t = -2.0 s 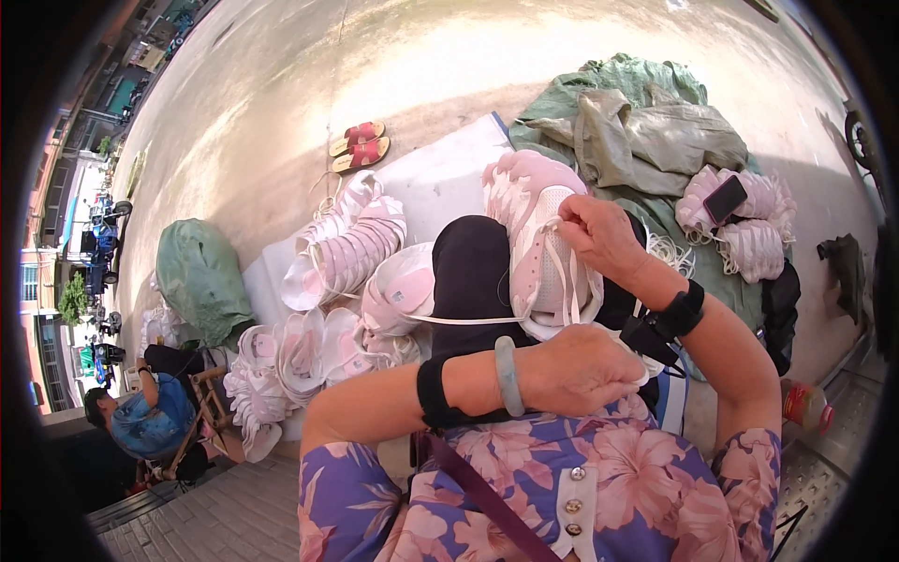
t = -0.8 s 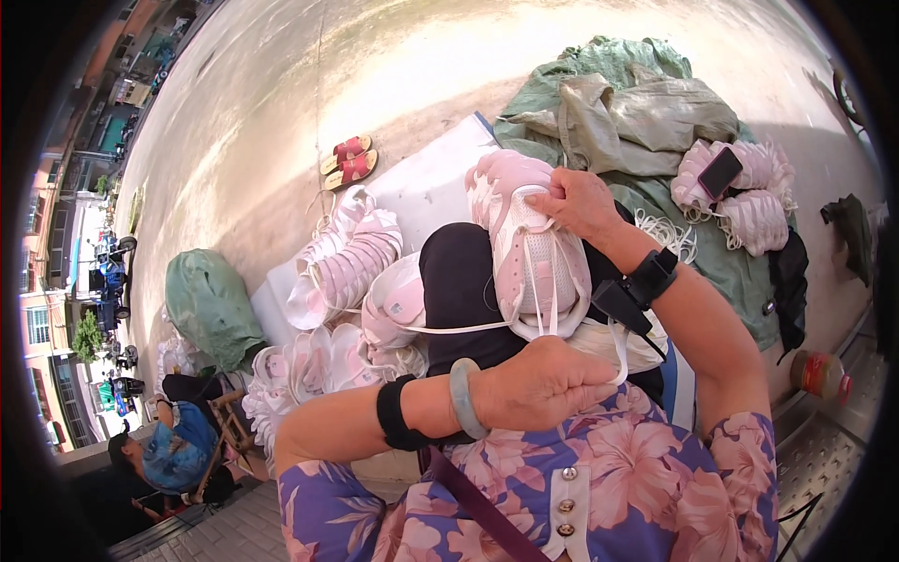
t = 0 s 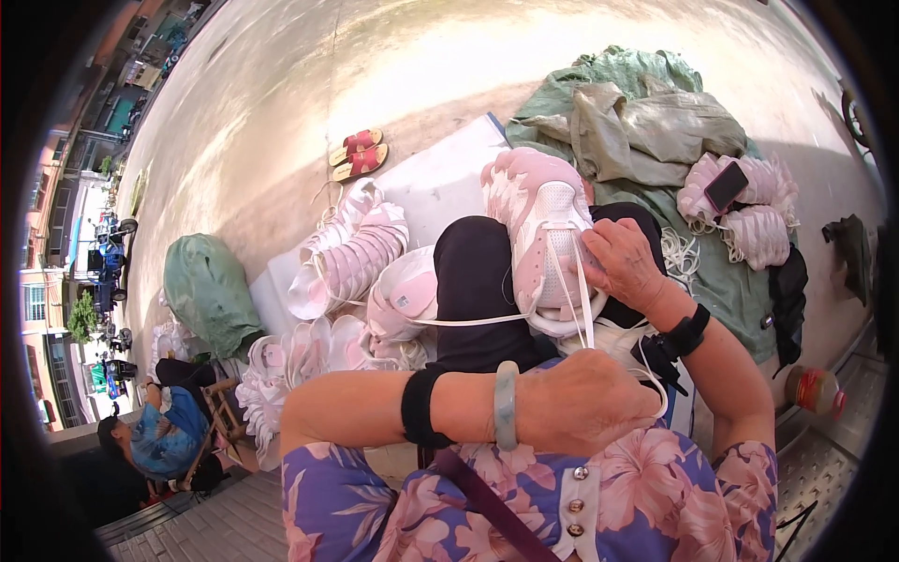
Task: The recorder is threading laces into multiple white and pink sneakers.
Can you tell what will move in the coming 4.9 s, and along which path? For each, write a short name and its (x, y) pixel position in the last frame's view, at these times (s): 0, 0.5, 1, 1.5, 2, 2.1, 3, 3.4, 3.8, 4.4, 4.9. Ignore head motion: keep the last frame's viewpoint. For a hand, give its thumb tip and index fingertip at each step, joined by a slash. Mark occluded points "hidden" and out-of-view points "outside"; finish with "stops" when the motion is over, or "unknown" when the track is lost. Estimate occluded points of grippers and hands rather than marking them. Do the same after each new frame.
white shoelace: (576, 295) (584, 291) (589, 301) (640, 275) (658, 278) (665, 273) (546, 246) (550, 228) (543, 242) (536, 248) (539, 249)
left hand: (633, 425)/(634, 414) (656, 428)/(656, 418) (651, 442)/(639, 429) (575, 483)/(576, 470) outside/(489, 546) (419, 517)/(441, 500) (512, 265)/(506, 241) (528, 262)/(532, 242) (471, 273)/(472, 272) (289, 319)/(288, 318) (277, 296)/(282, 315)
right hand: (580, 269)/(585, 238) (601, 242)/(588, 233) (566, 265)/(556, 250) (705, 298)/(686, 282) (784, 351)/(766, 329) (801, 364)/(790, 341) (591, 244)/(596, 239) (576, 228)/(591, 230) (623, 267)/(621, 259) (759, 287)/(759, 282) (766, 283)/(762, 297)

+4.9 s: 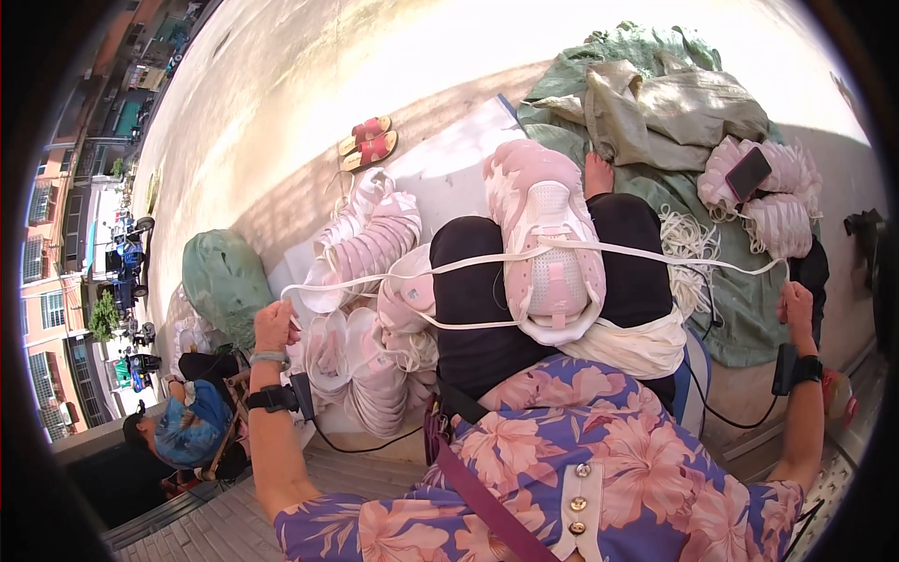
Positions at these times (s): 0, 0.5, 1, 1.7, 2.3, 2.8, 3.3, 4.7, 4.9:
white shoelace: (548, 246) (548, 245) (549, 242) (544, 246) (547, 237) (533, 229) (537, 223) (537, 233) (567, 256)
left hand: (287, 298)/(294, 316) (493, 250)/(506, 268) (504, 260)/(509, 259) (519, 271)/(514, 270) (519, 231)/(513, 228) (518, 229)/(509, 225) (541, 234)/(534, 227) (525, 269)/(535, 242) (514, 270)/(522, 241)
right hand: (787, 280)/(783, 295) (587, 254)/(585, 268) (590, 234)/(588, 232) (584, 242)/(589, 240) (576, 262)/(581, 251) (552, 269)/(550, 235) (558, 265)/(553, 230) (553, 267)/(549, 265) (644, 291)/(648, 297)

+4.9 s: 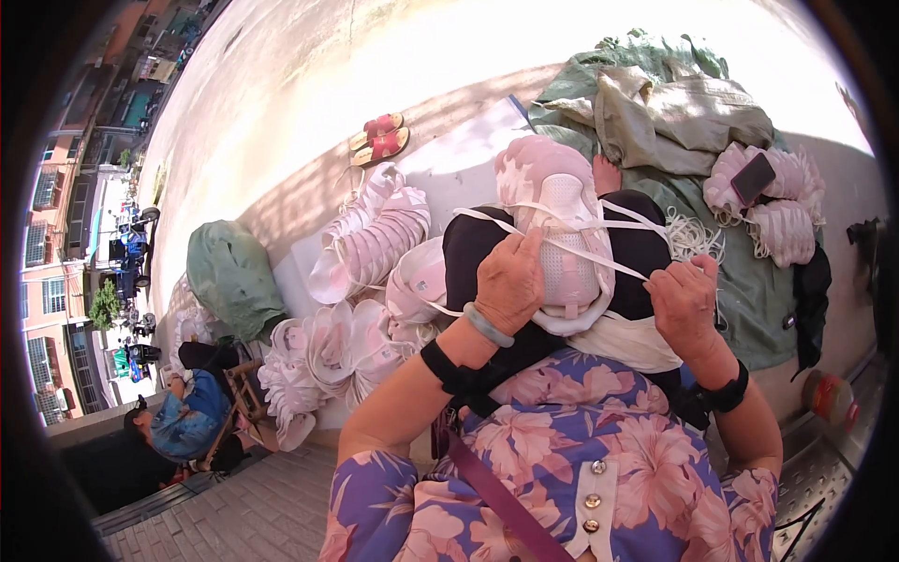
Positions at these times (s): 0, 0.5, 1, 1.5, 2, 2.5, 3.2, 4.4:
white shoelace: (583, 246) (589, 242) (576, 231) (592, 244) (581, 219) (588, 215) (593, 225) (544, 237)
left hand: (530, 257)/(540, 229) (534, 243)/(518, 235) (516, 226)/(504, 195) (555, 252)/(544, 216) (530, 241)/(524, 215) (542, 251)/(548, 213) (575, 252)/(577, 234) (320, 329)/(318, 334)
right hand: (656, 284)/(660, 290) (707, 286)/(712, 270) (613, 268)/(615, 249) (715, 307)/(717, 300) (597, 281)/(601, 231) (587, 279)/(599, 218) (605, 251)/(598, 218) (600, 254)/(613, 202)

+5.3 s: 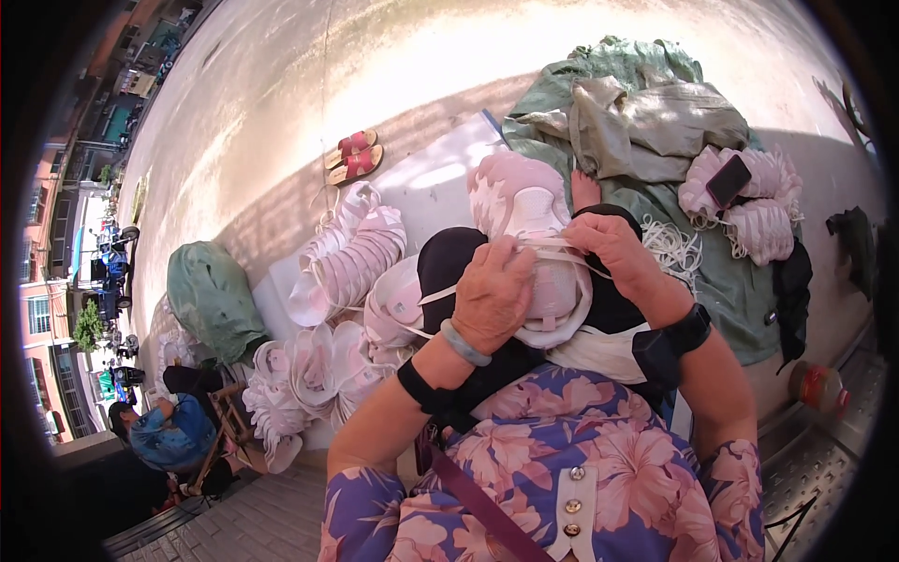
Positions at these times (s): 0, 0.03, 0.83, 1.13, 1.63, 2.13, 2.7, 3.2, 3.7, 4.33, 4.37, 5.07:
left hand: (527, 280)/(530, 248) (527, 279)/(531, 248) (449, 314)/(445, 320) (451, 307)/(449, 305) (354, 319)/(354, 314) (282, 300)/(291, 311) (503, 246)/(506, 260) (492, 254)/(494, 256) (497, 257)/(497, 254) (502, 246)/(499, 239) (503, 246)/(500, 238) (536, 283)/(512, 247)
right hand: (566, 239)/(567, 246) (565, 239)/(566, 247) (565, 248)/(575, 242) (610, 278)/(611, 272) (729, 271)/(726, 264) (747, 270)/(742, 286) (578, 241)/(572, 243) (584, 241)/(583, 242) (569, 255)/(574, 248) (577, 263)/(589, 255) (578, 263)/(590, 255) (569, 254)/(570, 246)

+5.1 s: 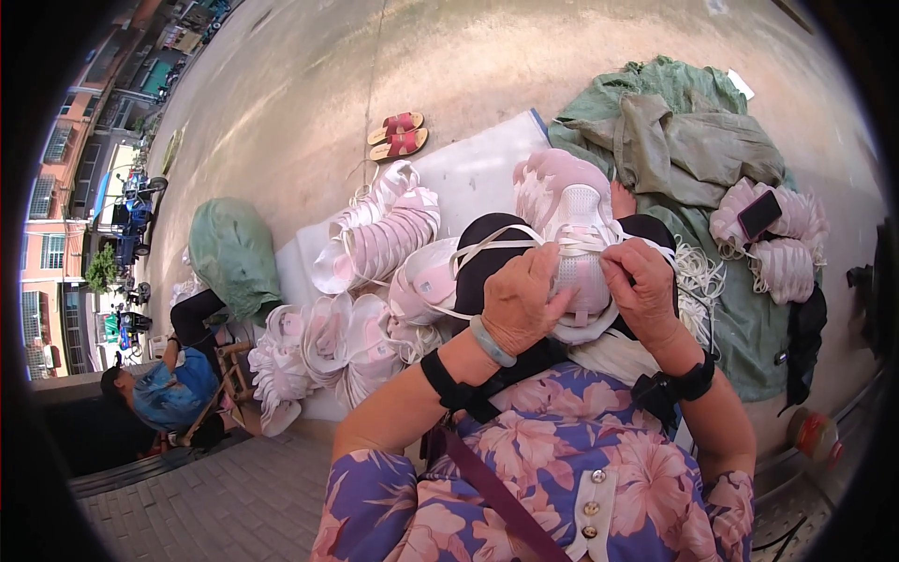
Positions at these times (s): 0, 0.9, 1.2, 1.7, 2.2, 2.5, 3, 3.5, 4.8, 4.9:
white shoelace: (579, 244) (546, 257) (554, 257) (591, 260) (576, 258) (577, 255) (599, 270) (595, 267) (536, 266) (542, 268)
left hand: (572, 285)/(556, 246) (551, 275)/(558, 254) (546, 274)/(553, 254) (547, 278)/(544, 256) (528, 244)/(524, 243) (520, 227)/(517, 250) (561, 281)/(556, 256) (728, 351)/(709, 337) (612, 293)/(594, 309) (611, 298)/(598, 315)
right hand: (608, 261)/(610, 253) (565, 274)/(569, 273) (567, 284)/(571, 284) (732, 328)/(732, 325) (651, 301)/(649, 279) (628, 294)/(629, 280) (747, 313)/(748, 307) (718, 344)/(720, 331) (609, 310)/(611, 307) (613, 311)/(615, 308)

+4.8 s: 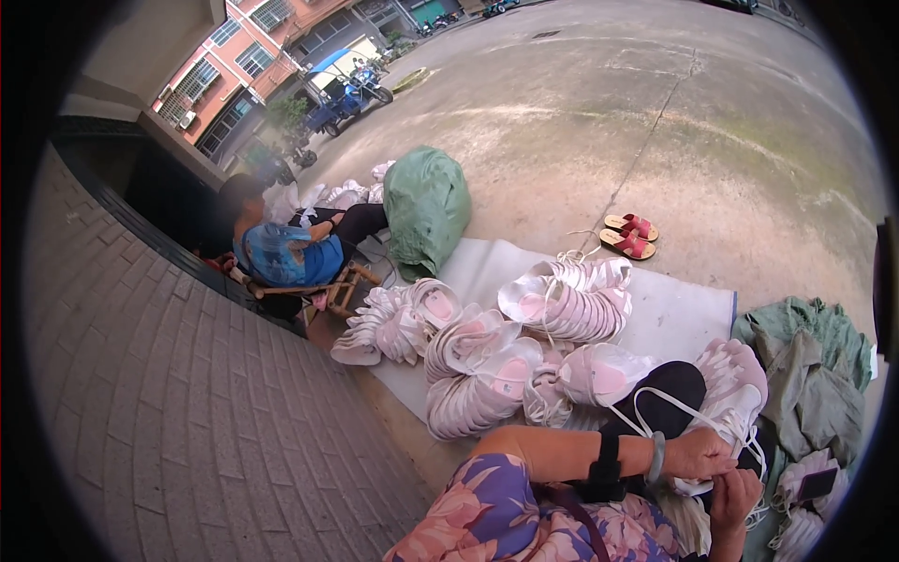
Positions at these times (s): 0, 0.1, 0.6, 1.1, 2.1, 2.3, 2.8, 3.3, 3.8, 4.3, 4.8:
white shoelace: (702, 419) (704, 422) (733, 429) (733, 426) (724, 428) (722, 428) (727, 428) (727, 427) (730, 426) (726, 439) (731, 454)
left hand: (731, 467)/(709, 471) (726, 470)/(708, 477) (703, 481)/(698, 488) (700, 450)/(702, 447) (696, 445)/(701, 439) (694, 446)/(698, 440) (701, 447)/(709, 438) (702, 444)/(713, 435) (700, 441)/(710, 431) (694, 441)/(703, 434) (707, 439)/(712, 429)
right hand: (719, 477)/(723, 475) (720, 480)/(724, 478) (704, 485)/(714, 473) (715, 467)/(726, 456) (719, 461)/(729, 444) (719, 462)/(727, 445) (720, 461)/(728, 445) (720, 455)/(726, 445) (728, 459)/(735, 450) (738, 476)/(743, 462) (756, 512)/(760, 503)

